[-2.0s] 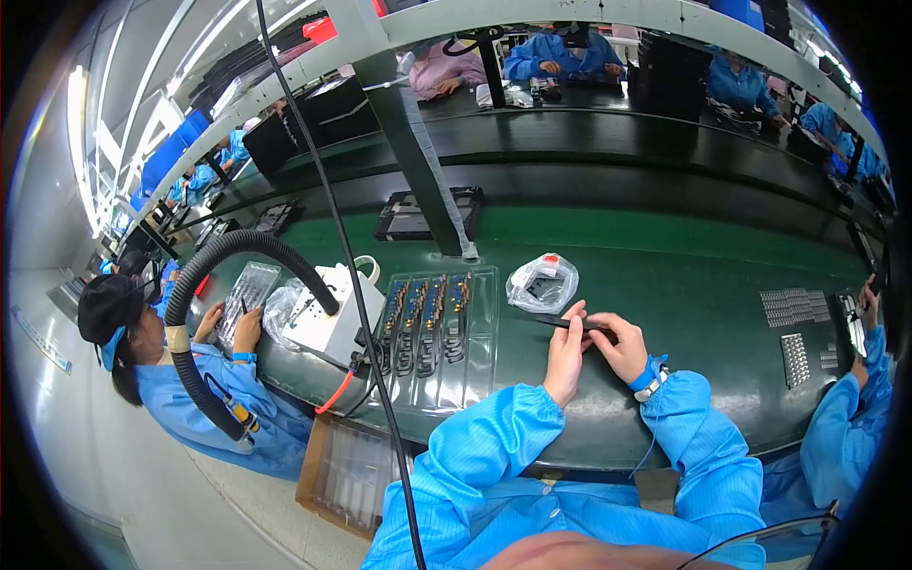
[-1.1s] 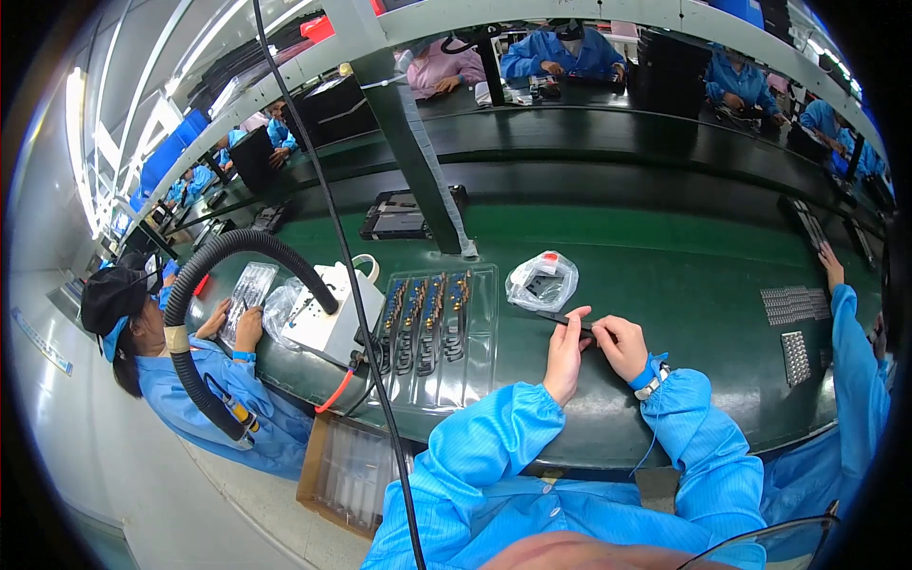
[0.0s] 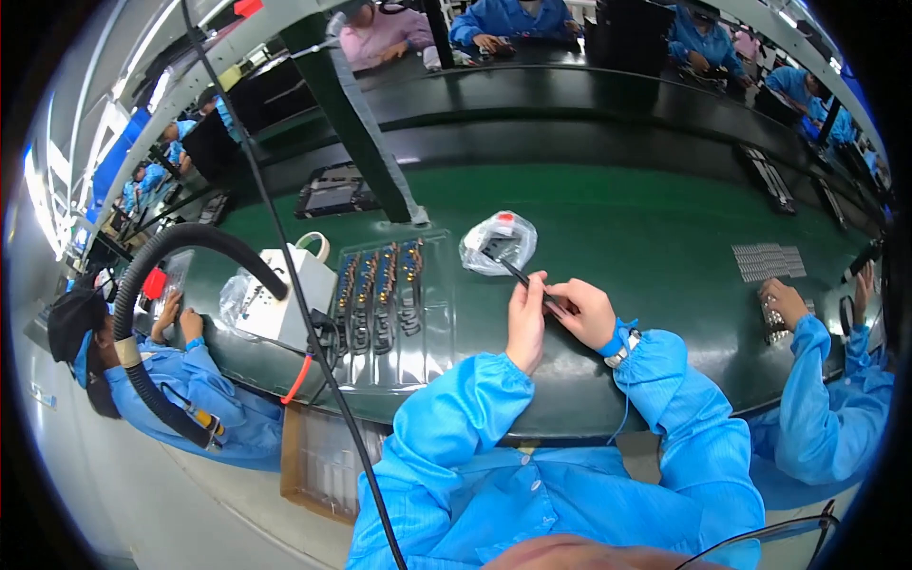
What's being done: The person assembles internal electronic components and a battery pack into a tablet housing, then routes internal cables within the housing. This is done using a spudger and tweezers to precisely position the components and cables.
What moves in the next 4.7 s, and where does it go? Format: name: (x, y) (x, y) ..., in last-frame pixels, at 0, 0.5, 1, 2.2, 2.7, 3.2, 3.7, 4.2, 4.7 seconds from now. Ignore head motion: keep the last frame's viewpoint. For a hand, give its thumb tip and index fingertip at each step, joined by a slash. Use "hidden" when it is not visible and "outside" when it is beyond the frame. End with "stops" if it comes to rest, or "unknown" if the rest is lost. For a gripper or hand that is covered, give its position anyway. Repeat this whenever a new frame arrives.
black tweezers: (530, 285) (542, 292) (533, 287) (546, 297) (534, 295) (534, 291) (537, 284) stops
left hand: (531, 278)/(544, 275) (539, 280)/(553, 282) (532, 276)/(547, 283) (554, 278)/(564, 288) (544, 274)/(552, 281) (539, 276)/(555, 286) (536, 271)/(556, 283) (538, 271)/(555, 275) (532, 268)/(544, 275)
right hand: (554, 307)/(550, 290) (552, 315)/(562, 301) (556, 306)/(574, 308) (579, 284)/(587, 309) (567, 299)/(570, 296) (573, 296)/(576, 304) (573, 292)/(579, 304) (578, 286)/(580, 311) (578, 284)/(580, 302)

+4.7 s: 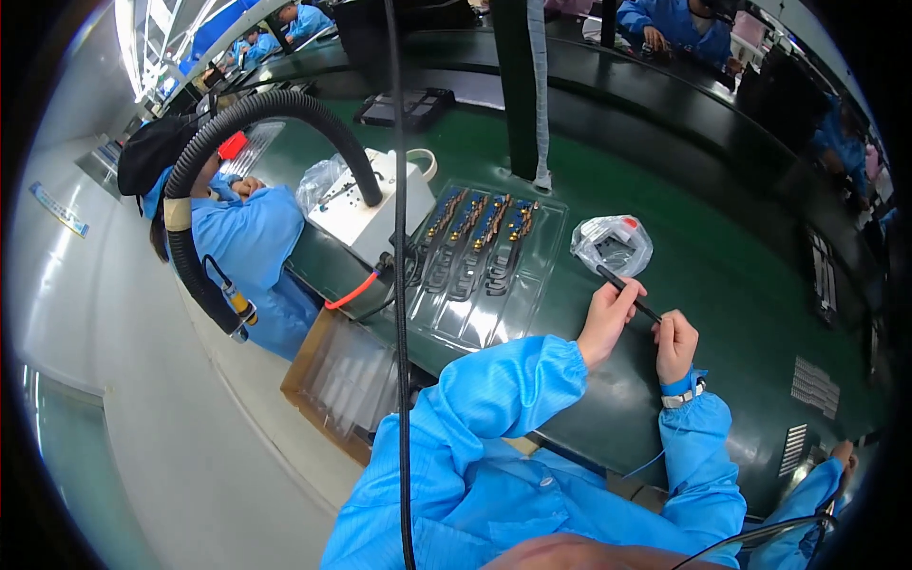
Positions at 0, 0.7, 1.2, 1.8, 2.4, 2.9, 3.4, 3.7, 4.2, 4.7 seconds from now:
black tweezers: (630, 295) (628, 302) (638, 304) (637, 302) (637, 304) (633, 309) (634, 314) (636, 312) (640, 292) (646, 290)
left hand: (633, 281)/(640, 293) (629, 282)/(641, 301) (642, 292)/(653, 300) (642, 291)/(650, 299) (636, 287)/(645, 296) (633, 295)/(644, 298) (633, 302)/(643, 302) (637, 297)/(645, 301) (643, 284)/(652, 288) (651, 288)/(655, 292)
right hand: (664, 316)/(657, 333) (662, 321)/(659, 326) (674, 322)/(665, 335) (676, 321)/(664, 344) (675, 321)/(666, 330) (670, 320)/(668, 331) (668, 328)/(667, 340) (670, 325)/(670, 334) (673, 307)/(669, 312) (675, 309)/(675, 313)

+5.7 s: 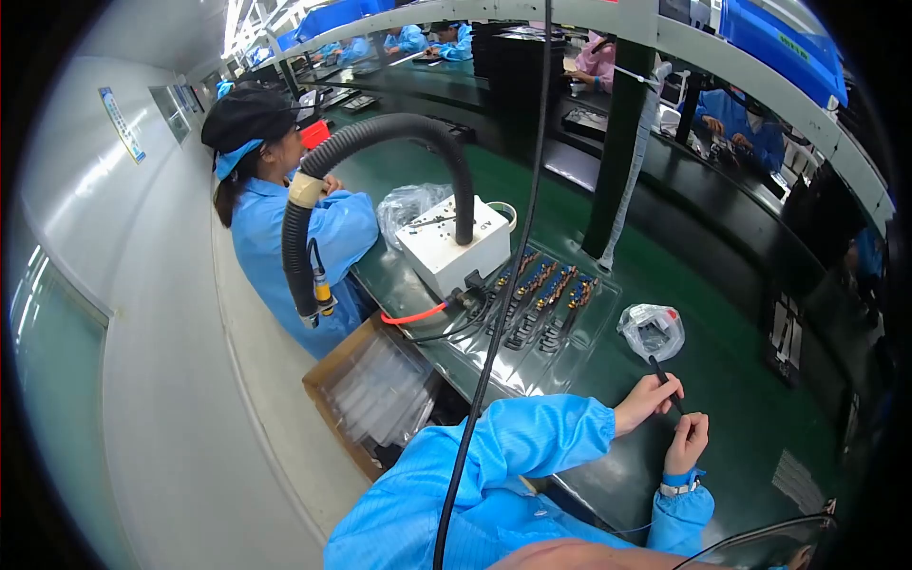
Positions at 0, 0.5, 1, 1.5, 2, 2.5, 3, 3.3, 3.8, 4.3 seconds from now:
black tweezers: (668, 388) (672, 397) (670, 396) (664, 387) (636, 424) (659, 388) (656, 387) (657, 392) (663, 382) (665, 373)
left hand: (675, 380)/(676, 394) (675, 384)/(677, 396) (674, 378)/(676, 391) (664, 371)/(667, 379) (640, 400)/(646, 412) (660, 363)/(664, 379) (663, 374)/(666, 392) (670, 387)/(673, 399) (675, 380)/(677, 392) (678, 371)/(680, 383)
right hand: (687, 414)/(683, 425) (694, 420)/(686, 433) (697, 415)/(687, 426) (675, 413)/(676, 415) (643, 451)/(646, 453) (669, 415)/(672, 415) (677, 414)/(675, 414) (677, 415)/(675, 413) (681, 409)/(679, 407) (685, 398)/(683, 397)

